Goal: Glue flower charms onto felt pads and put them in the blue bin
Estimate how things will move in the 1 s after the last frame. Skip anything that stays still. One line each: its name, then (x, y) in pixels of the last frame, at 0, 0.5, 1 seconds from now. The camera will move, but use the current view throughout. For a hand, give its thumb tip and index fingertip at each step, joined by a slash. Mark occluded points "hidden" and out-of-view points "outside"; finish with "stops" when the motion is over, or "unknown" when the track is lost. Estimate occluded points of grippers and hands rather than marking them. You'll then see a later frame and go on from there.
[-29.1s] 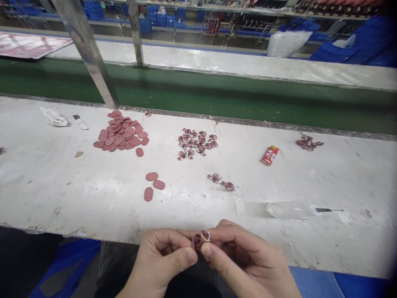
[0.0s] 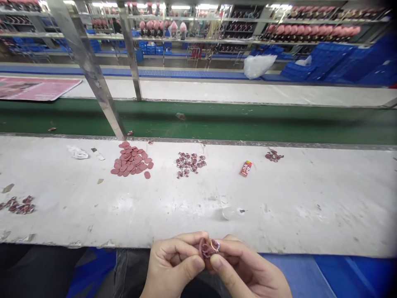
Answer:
pink oval felt pad: (205, 251) (210, 244) (229, 258)
maroon and gold flower charm: (210, 248) (215, 242) (233, 258)
left hand: (202, 258)/(198, 260) (209, 250)/(204, 254) (226, 261)/(217, 265)

